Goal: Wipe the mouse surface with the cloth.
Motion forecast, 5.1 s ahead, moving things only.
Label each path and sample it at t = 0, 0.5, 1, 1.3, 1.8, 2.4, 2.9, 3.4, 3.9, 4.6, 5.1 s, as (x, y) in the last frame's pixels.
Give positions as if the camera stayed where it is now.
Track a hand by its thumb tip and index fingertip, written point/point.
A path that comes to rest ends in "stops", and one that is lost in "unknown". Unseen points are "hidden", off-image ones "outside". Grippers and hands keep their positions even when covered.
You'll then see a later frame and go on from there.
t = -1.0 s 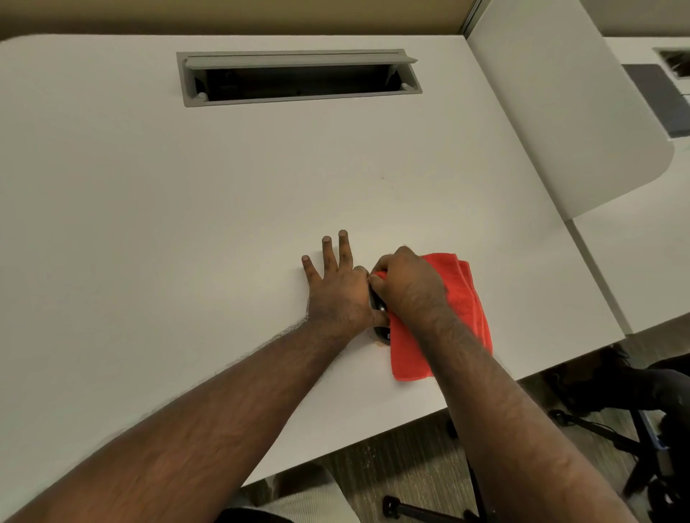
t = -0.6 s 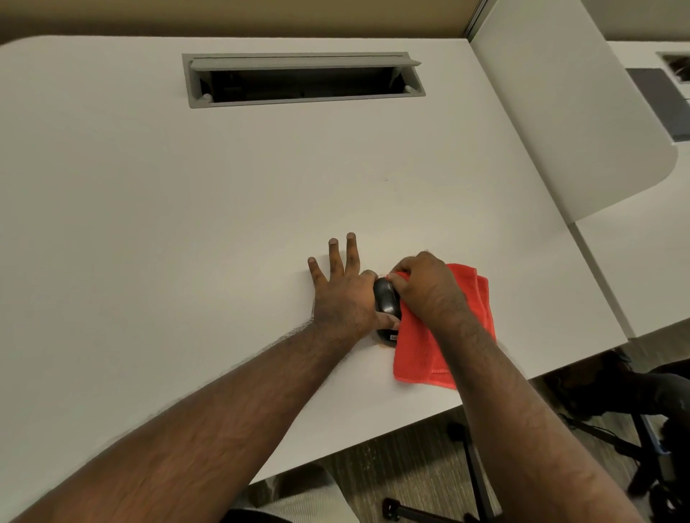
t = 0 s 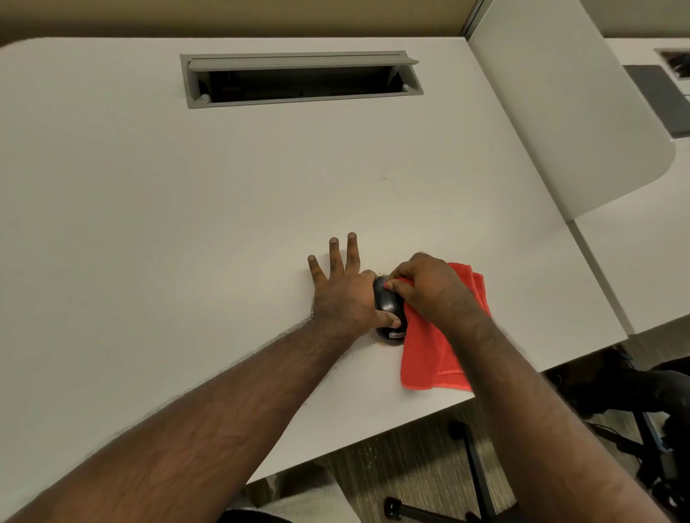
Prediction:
red cloth: (444, 327) (442, 329) (439, 325) (442, 331) (444, 340) (443, 343) (439, 343) (438, 343) (438, 344) (451, 356) (455, 367)
right hand: (390, 279)/(389, 280) (390, 281)/(388, 281) (392, 278)/(387, 278) (392, 286)/(388, 286) (400, 290)/(396, 292) (399, 289)/(400, 290) (395, 283)/(394, 284) (392, 287)/(391, 285) (402, 275)/(398, 276) (410, 316)/(403, 308) (410, 333)/(405, 326)

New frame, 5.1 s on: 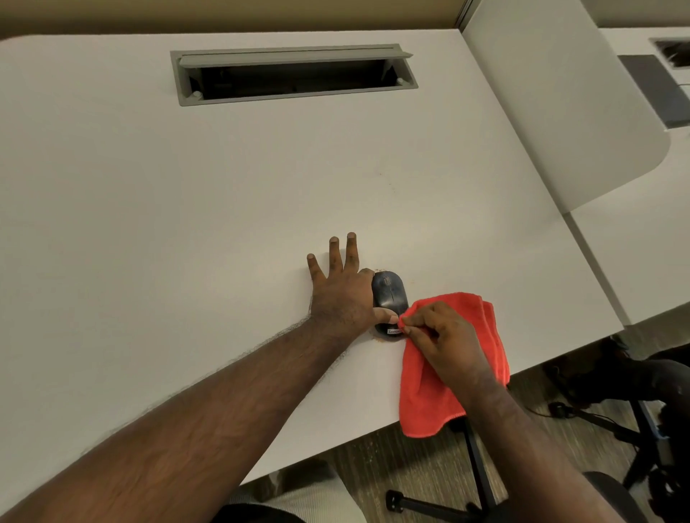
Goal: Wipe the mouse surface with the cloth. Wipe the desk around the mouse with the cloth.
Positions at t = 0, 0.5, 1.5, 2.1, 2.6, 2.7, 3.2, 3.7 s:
black computer mouse: (389, 303) (394, 303) (353, 279) (275, 285) (292, 309) (299, 313) (328, 318) (356, 317)
red cloth: (453, 361) (455, 362) (446, 222) (374, 255) (397, 386) (400, 396) (436, 457) (560, 325)
left hand: (396, 315)/(366, 273) (400, 316)/(382, 262) (366, 314)/(343, 253) (293, 317)/(263, 254) (308, 342)/(285, 272) (313, 346)/(291, 276) (338, 352)/(324, 281) (363, 347)/(351, 285)
right hand: (408, 329)/(402, 322) (406, 364)/(455, 328) (412, 216)/(429, 193) (359, 280)/(339, 256) (390, 410)/(366, 390) (392, 419)/(371, 400) (444, 477)/(418, 456) (599, 313)/(580, 322)

